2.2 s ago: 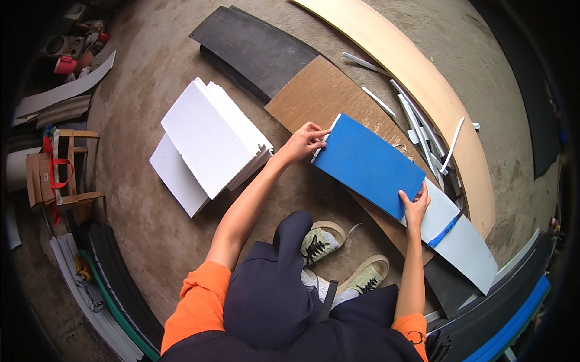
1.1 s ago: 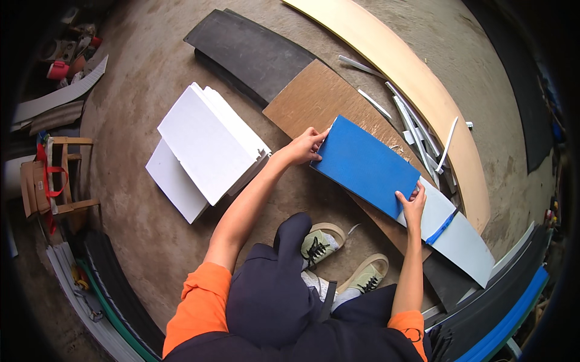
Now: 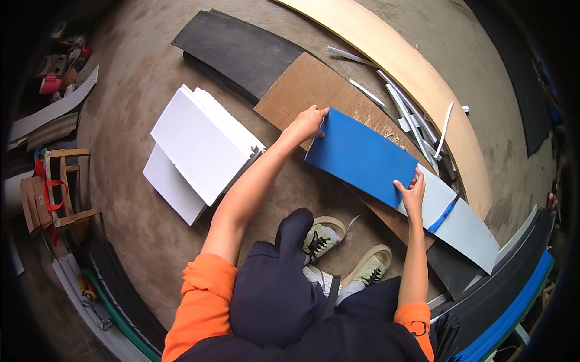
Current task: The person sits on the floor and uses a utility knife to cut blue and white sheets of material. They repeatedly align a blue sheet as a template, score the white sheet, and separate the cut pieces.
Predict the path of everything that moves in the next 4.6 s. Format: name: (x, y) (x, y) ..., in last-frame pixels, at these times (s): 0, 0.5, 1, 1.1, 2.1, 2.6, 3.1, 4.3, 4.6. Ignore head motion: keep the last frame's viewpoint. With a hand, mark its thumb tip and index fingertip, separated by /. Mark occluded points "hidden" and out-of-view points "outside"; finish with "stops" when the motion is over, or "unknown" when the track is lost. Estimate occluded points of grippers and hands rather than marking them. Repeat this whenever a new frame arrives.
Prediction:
blue rectangular template sheet: (362, 157) (363, 158) (361, 159) (362, 159) (360, 156) (373, 150) (447, 95) (367, 156) (362, 158)
left hand: (321, 135)/(328, 111) (313, 155)/(318, 134) (301, 164)/(316, 145) (301, 163)/(316, 144) (304, 159)/(313, 143) (324, 120)/(315, 115) (419, 146)/(409, 134) (317, 136)/(319, 125) (318, 141)/(323, 125)
right hand: (394, 182)/(416, 169) (391, 182)/(415, 169) (396, 186)/(410, 172) (395, 185)/(409, 171) (391, 182)/(405, 175) (416, 178)/(418, 175) (436, 157)/(433, 147) (412, 165)/(422, 153) (408, 171)/(422, 162)

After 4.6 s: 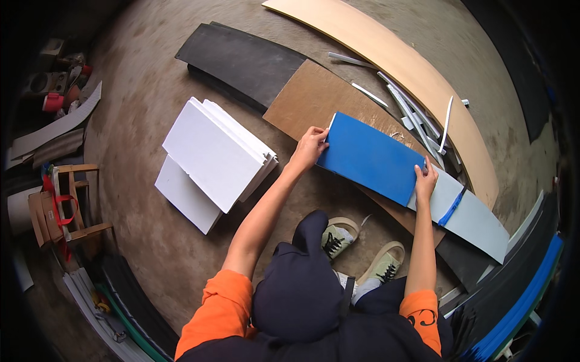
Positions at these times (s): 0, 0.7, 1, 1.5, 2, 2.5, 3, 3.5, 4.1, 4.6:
left hand: (327, 145)/(330, 129) (325, 145)/(329, 130) (323, 158)/(327, 143) (315, 168)/(327, 150) (308, 166)/(325, 151) (319, 172)/(326, 148) (388, 201)/(404, 163) (395, 205)/(412, 169) (392, 193)/(408, 163) (392, 194)/(408, 159)
right hand: (416, 168)/(428, 158) (412, 176)/(422, 167) (408, 179)/(420, 166) (406, 178)/(418, 165) (405, 179)/(417, 166) (404, 177)/(416, 165) (403, 179)/(415, 167) (402, 180)/(415, 170) (446, 205)/(456, 208) (455, 196)/(440, 201)

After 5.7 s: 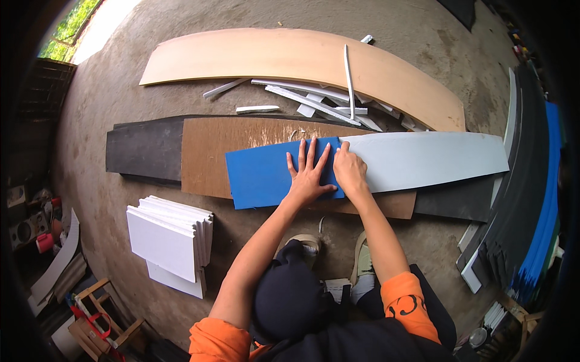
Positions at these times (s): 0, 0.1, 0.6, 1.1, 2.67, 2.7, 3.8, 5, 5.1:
blue rectangular template sheet: (284, 173) (284, 173) (284, 172) hidden (283, 173) (284, 174) (284, 170) (274, 152) (275, 151)
blue utility knife: (341, 147) (341, 146) (344, 151) (347, 157) hidden hidden (371, 196) (411, 152) (410, 147)
long white foam sheet: (408, 160) (408, 160) (408, 160) (408, 160) (408, 160) (408, 160) (408, 160) (426, 148) (426, 145)
right hand: (338, 151)/(345, 151) (338, 149)/(345, 150) (342, 202)/(348, 200) (346, 164)/(352, 166) (336, 149)/(343, 151) (337, 148)/(343, 151) (367, 195)/(370, 198) (404, 148)/(404, 150) (403, 144)/(403, 145)

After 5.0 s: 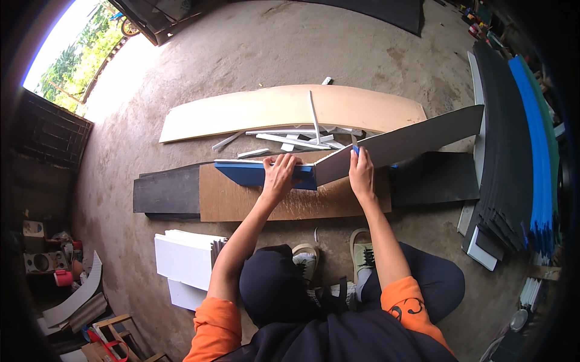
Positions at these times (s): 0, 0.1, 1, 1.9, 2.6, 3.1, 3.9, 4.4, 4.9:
blue rectangular template sheet: (263, 175) (263, 175) (260, 193) (262, 201) stops
blue utility knife: (356, 150) (356, 147) (345, 160) (349, 160) (326, 174) (323, 177) (333, 197) (329, 149) (327, 174)
long white foam sheet: (385, 149) (385, 147) (363, 146) (363, 147) (360, 149) (356, 154) (359, 151) (369, 115) (361, 112)
left hand: (301, 179)/(299, 162) (303, 178)/(301, 162) (294, 206)/(296, 202) (302, 168)/(300, 158) (307, 170)/(309, 163) (306, 174)/(307, 168) (306, 175)/(309, 168) (298, 179)/(303, 171) (289, 179)/(293, 170)
right hand: (353, 151)/(356, 153) (353, 148)/(355, 149) (330, 151)/(352, 147) (338, 160)/(348, 157) (321, 179)/(327, 179) (322, 184)/(325, 182) (330, 195)/(336, 195) (321, 160)/(327, 143) (314, 163)/(323, 165)

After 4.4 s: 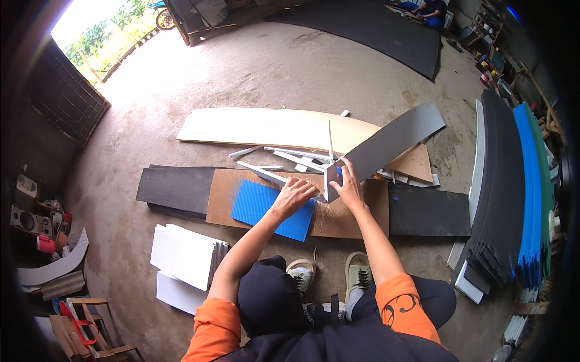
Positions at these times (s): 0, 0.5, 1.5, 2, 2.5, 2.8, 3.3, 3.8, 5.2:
blue rectangular template sheet: (270, 210) (270, 210) (270, 210) (270, 210) (270, 210) (271, 207) (304, 174) (288, 169) (290, 190)
blue utility knife: (340, 174) (333, 197) (378, 164) (364, 203) (356, 213) stops
white rectangular foam piece: (275, 178) (268, 178) (319, 147) (265, 173) (233, 200) (221, 207) (264, 194) (293, 191) (316, 195)
left hand: (310, 195)/(316, 189) (303, 194)/(307, 186) (286, 151)/(263, 138) (246, 182)/(232, 177) (211, 210)/(200, 205) (202, 218)/(190, 213) (243, 194)/(232, 184) (291, 182)/(291, 172) (283, 193)/(267, 182)
right hand: (332, 182)/(340, 167) (323, 185)/(330, 188) (361, 157)/(372, 156) (357, 191)/(365, 189) (310, 211)/(316, 188) (297, 225)/(299, 194) (342, 187)/(348, 178) (326, 199)/(328, 191) (318, 208)/(320, 199)

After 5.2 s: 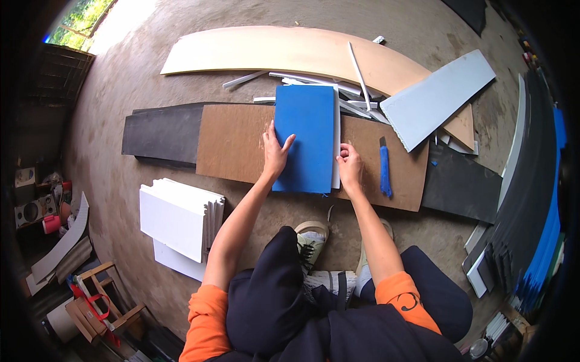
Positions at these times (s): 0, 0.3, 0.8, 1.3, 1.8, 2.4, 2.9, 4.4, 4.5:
left hand: (294, 135)/(272, 120) (296, 136)/(272, 121) (295, 142)/(271, 129) (293, 141)/(270, 130) (298, 153)/(268, 132) (302, 169)/(270, 139) (300, 166)/(269, 136) (287, 170)/(278, 161) (287, 169)/(278, 161)
right hand: (338, 156)/(341, 145) (338, 158)/(341, 146) (341, 161)/(341, 150) (340, 161)/(341, 150) (338, 161)/(340, 152) (338, 161)/(339, 152) (349, 159)/(351, 150) (339, 175)/(340, 169) (339, 175)/(340, 169)

